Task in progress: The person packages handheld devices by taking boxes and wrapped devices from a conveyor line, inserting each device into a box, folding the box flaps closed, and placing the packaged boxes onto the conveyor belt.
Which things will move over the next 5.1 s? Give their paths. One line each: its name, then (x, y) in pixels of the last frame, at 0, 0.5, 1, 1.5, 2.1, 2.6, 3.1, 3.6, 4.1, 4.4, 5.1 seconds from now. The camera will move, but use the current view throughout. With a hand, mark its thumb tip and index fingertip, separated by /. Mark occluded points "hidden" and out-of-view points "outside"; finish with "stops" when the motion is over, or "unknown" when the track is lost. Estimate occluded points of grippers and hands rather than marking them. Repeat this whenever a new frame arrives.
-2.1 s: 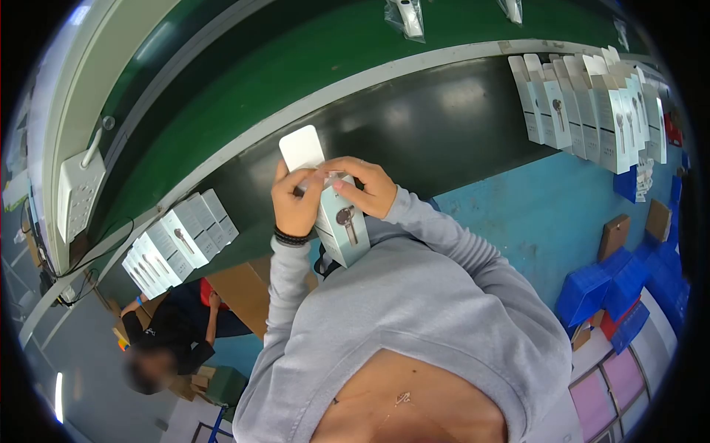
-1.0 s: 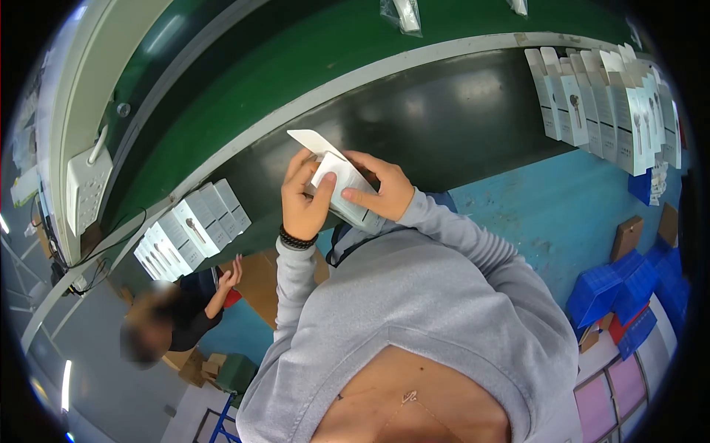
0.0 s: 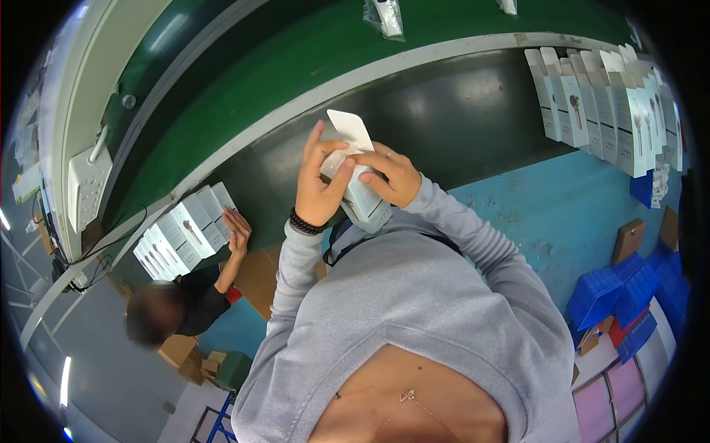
pale blue product box: (361, 193) (383, 182) (401, 177) (422, 171) (422, 171) (421, 173) (418, 176) (299, 173) (264, 215) stops
pale blue product box: hidden hidden hidden hidden hidden hidden hidden (630, 121) (621, 101) (481, 70) (339, 120)
white handheld device in plastic bag: (388, 17) (388, 17) (388, 17) (388, 17) (388, 17) (388, 17) (388, 17) (388, 17) (388, 17) (388, 17) (385, 32)
left hand: (347, 160)/(347, 149) (367, 150)/(377, 142) (401, 146)/(397, 133) (414, 138)/(410, 127) (413, 136)/(412, 129) (410, 142)/(412, 138) (412, 146)/(405, 135) (313, 181)/(281, 167) (283, 185)/(257, 183) (403, 125)/(375, 104) (343, 154)/(320, 125)
right hand: (361, 177)/(351, 158) (388, 158)/(387, 137) (401, 122)/(393, 111) (428, 138)/(422, 131) (431, 133)/(419, 128) (432, 144)/(424, 133) (423, 150)/(414, 137) (534, 95)/(553, 83) (609, 122)/(625, 114) (478, 101)/(498, 86) (357, 12)/(371, 7)

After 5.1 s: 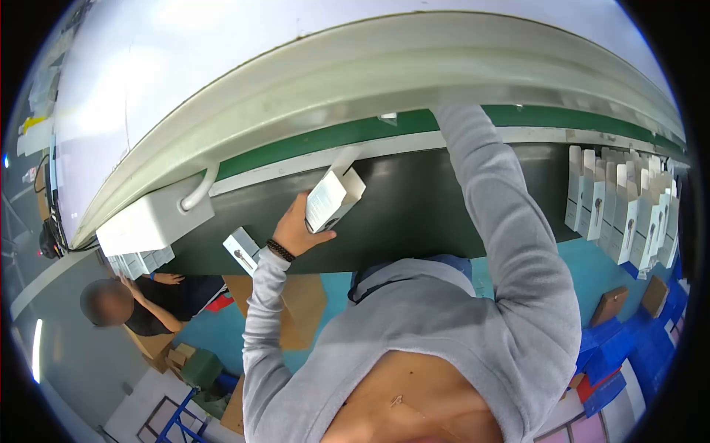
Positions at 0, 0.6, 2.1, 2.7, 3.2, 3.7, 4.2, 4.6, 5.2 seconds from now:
pale blue product box: (333, 199) (333, 212) (422, 283) (436, 294) (435, 307) (437, 306) (442, 305) stops
white handheld device in plastic bag: (412, 110) (406, 117) (428, 246) (447, 250) hidden hidden hidden hidden hidden
left hand: (331, 234)/(311, 194) (341, 245)/(314, 208) (415, 274)/(404, 219) (422, 275)/(415, 233) (410, 254)/(412, 244) (421, 260)/(422, 252) (425, 257)/(429, 248) (430, 259)/(431, 250) (434, 257)/(432, 244)
right hand: (384, 49)/(402, 45) (435, 90)/(429, 104) (417, 239)/(418, 233) (448, 249)/(445, 226) (436, 259)/(434, 247) (440, 255)/(437, 244) (449, 248)/(441, 240) (448, 257)/(443, 248) (450, 248)/(442, 239)

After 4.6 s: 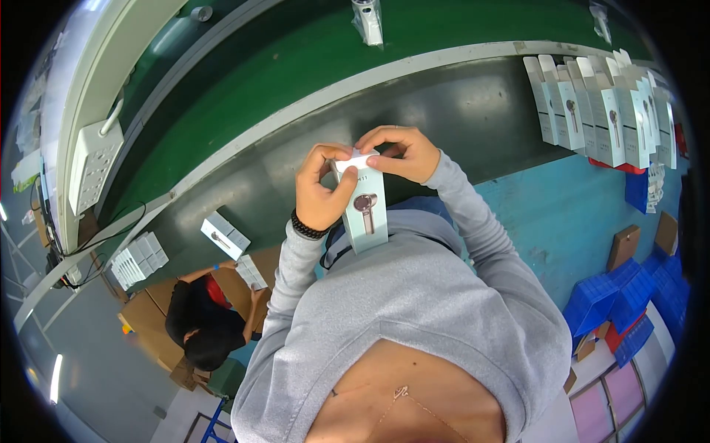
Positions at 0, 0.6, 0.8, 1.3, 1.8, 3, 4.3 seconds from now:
pale blue product box: (363, 204) (360, 201) (361, 201) (373, 198) (358, 195) (349, 201) (322, 198)

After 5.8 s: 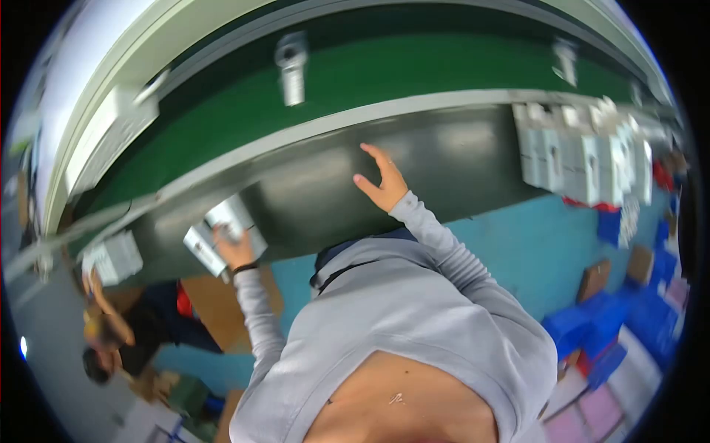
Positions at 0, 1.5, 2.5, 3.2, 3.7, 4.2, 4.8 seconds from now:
pale blue product box: (235, 225) (209, 244) stops
pale blue product box: hidden (299, 184) (200, 224) (275, 186) (316, 208) (339, 236) (356, 220)
white handheld device in plastic bag: (292, 69) (292, 69) (262, 81) (330, 124) (341, 177) (349, 179) (360, 181)
left hand: (244, 231)/(220, 223) (310, 213)/(279, 180) (210, 246)/(177, 218) (283, 223)/(253, 191) (319, 238)/(296, 197) (340, 249)/(336, 197) (350, 229)/(338, 178)
right hand: (357, 178)/(365, 146) (317, 212)/(317, 211) (258, 66)/(266, 69) (374, 100)/(389, 123) (332, 162)/(346, 162) (348, 214)/(341, 207) (386, 185)/(383, 170)

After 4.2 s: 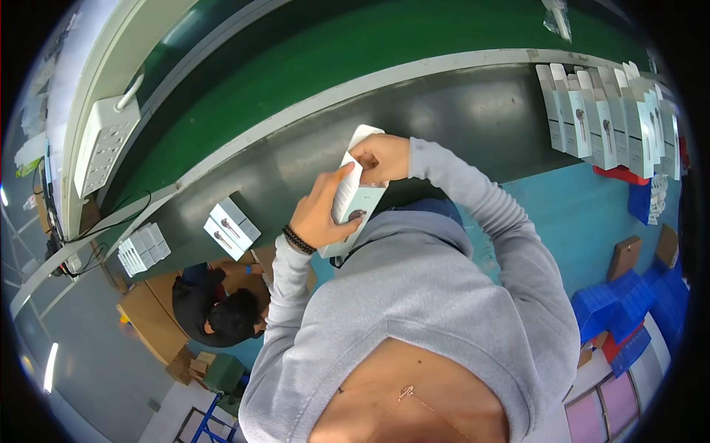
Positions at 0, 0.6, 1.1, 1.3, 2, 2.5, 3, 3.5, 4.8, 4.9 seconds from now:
pale blue product box: (353, 205) (365, 188) (387, 197) (382, 199) (373, 198) (376, 201) (384, 203) (383, 207) (257, 206) (246, 217)
white handheld device in plastic bag: (354, 147) (368, 149) hidden hidden hidden hidden hidden hidden hidden hidden
left hand: (355, 218)/(347, 166) (362, 197)/(344, 147) (386, 212)/(379, 159) (381, 207)/(373, 159) (348, 157)/(353, 154) (343, 154)/(349, 150) (360, 161)/(362, 145) (358, 168)/(362, 155) (269, 207)/(241, 202) (251, 216)/(230, 211)
right hand: (361, 183)/(354, 176) (391, 151)/(387, 136) (389, 156)/(385, 149) (382, 161)/(367, 155) (374, 168)/(363, 156) (367, 166)/(364, 144) (389, 152)/(382, 144) (391, 153)/(384, 147) (349, 171)/(348, 135) (388, 153)/(395, 121)

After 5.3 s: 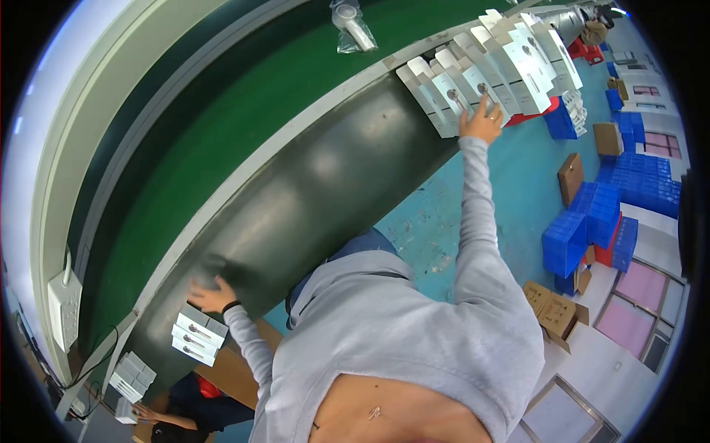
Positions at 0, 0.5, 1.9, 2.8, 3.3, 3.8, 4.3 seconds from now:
pale blue product box: (479, 91) (445, 81) (267, 206) (259, 264) (249, 263) (253, 265) (279, 275)
white handheld device in plastic bag: (353, 27) (353, 27) (308, 54) (331, 190) (331, 190) (318, 202) (275, 232)
left hand: (216, 278)/(191, 278) (328, 197)/(303, 171) (282, 214)/(260, 204) (270, 279)/(244, 247) (256, 289)/(230, 258) (272, 295)/(238, 257) (287, 295)/(268, 254)
right hand: (463, 112)/(481, 95) (442, 107)/(462, 95) (316, 21)/(312, 25) (376, 131)/(386, 143) (364, 143)/(364, 152) (338, 155)/(349, 163) (261, 203)/(280, 204)

